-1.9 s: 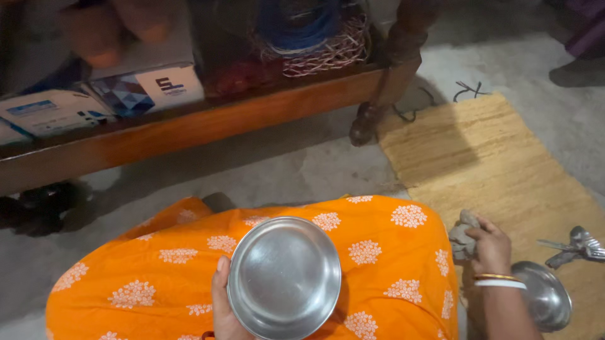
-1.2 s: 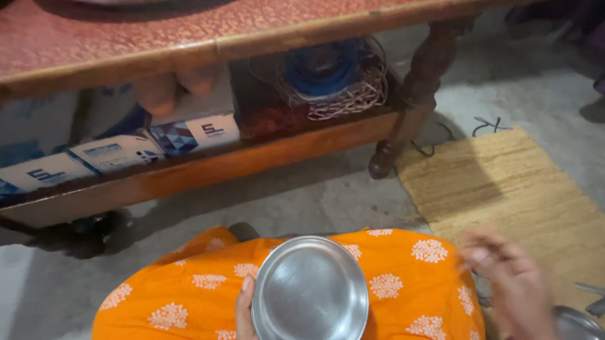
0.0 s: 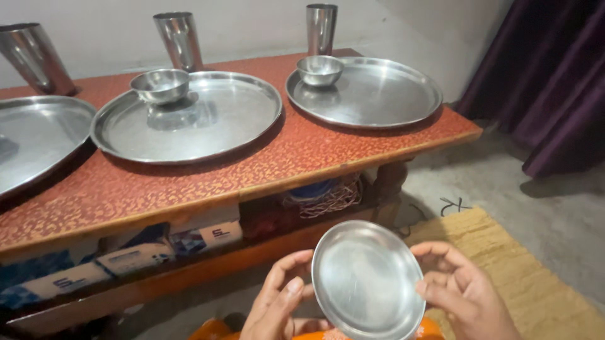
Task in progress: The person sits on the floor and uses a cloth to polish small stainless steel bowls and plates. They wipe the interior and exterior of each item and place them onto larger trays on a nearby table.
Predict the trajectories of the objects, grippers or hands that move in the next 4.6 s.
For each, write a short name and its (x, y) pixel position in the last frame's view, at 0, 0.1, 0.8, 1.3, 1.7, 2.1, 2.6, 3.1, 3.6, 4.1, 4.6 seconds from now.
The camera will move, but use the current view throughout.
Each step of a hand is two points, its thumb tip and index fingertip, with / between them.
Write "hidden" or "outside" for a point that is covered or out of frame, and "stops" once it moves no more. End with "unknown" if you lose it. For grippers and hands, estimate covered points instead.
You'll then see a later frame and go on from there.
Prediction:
small shallow steel plate: (368, 280) (375, 268) (435, 80) (416, 59) (407, 68) (408, 69) (410, 69) (413, 76) (413, 76) (413, 76) hidden
left hand: (298, 280)/(311, 257) (307, 271)/(317, 242) (379, 78)/(377, 84) (388, 58)/(384, 74) (392, 60)/(384, 71) (392, 60)/(381, 72) (394, 61)/(374, 72) (397, 46)/(365, 4) (437, 75)/(414, 1) (542, 218)/(547, 138) outside/(603, 301)
right hand: (424, 285)/(415, 255) (427, 269)/(420, 238) (458, 93)/(449, 81) (436, 70)/(431, 65) (426, 81)/(419, 76) (426, 80)/(418, 76) (429, 76)/(426, 74) (440, 43)/(451, 19) (462, 65)/(492, 15) (595, 220)/outside outside

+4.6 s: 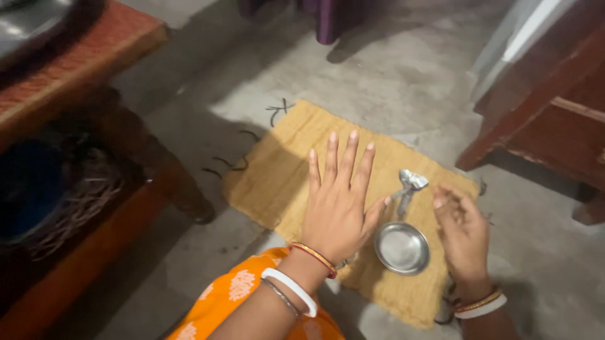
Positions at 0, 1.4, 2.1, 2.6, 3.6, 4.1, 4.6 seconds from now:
grey-green cloth: (326, 243) (326, 243) (326, 243) (309, 248) (259, 261) outside outside
small shallow steel plate: (402, 247) (382, 254) (399, 234) (375, 236) (166, 329) outside outside
left hand: (388, 198)/(368, 143) (365, 271)/(356, 250) (363, 256)/(349, 215) (356, 248)/(346, 207) outside/(136, 301) outside outside
right hand: (438, 203)/(439, 188) (410, 261)/(412, 253) (434, 246)/(438, 242) (407, 228)/(413, 221) (266, 269)/(248, 238) outside outside

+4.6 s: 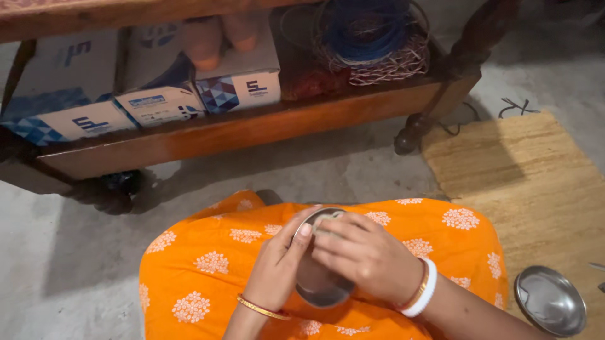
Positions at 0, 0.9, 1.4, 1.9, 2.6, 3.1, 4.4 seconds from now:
grey-green cloth: (326, 224) (307, 280) (400, 210) (342, 204) (304, 231) (316, 205) (389, 224)
small shallow steel plate: (324, 259) (310, 238) (340, 229) (332, 234) (310, 213) (335, 227) (301, 219)
left hand: (304, 227)/(315, 209) (276, 218)/(272, 193) (305, 247)/(314, 239) (307, 249)/(315, 239) (276, 238)/(282, 228) (311, 250)/(315, 234) (251, 236)/(261, 227)
right hand: (335, 270)/(317, 250) (320, 297)/(303, 275) (394, 204)/(389, 185) (357, 222)/(339, 194) (325, 258)/(303, 232) (339, 243)/(315, 222) (404, 235)/(379, 209)

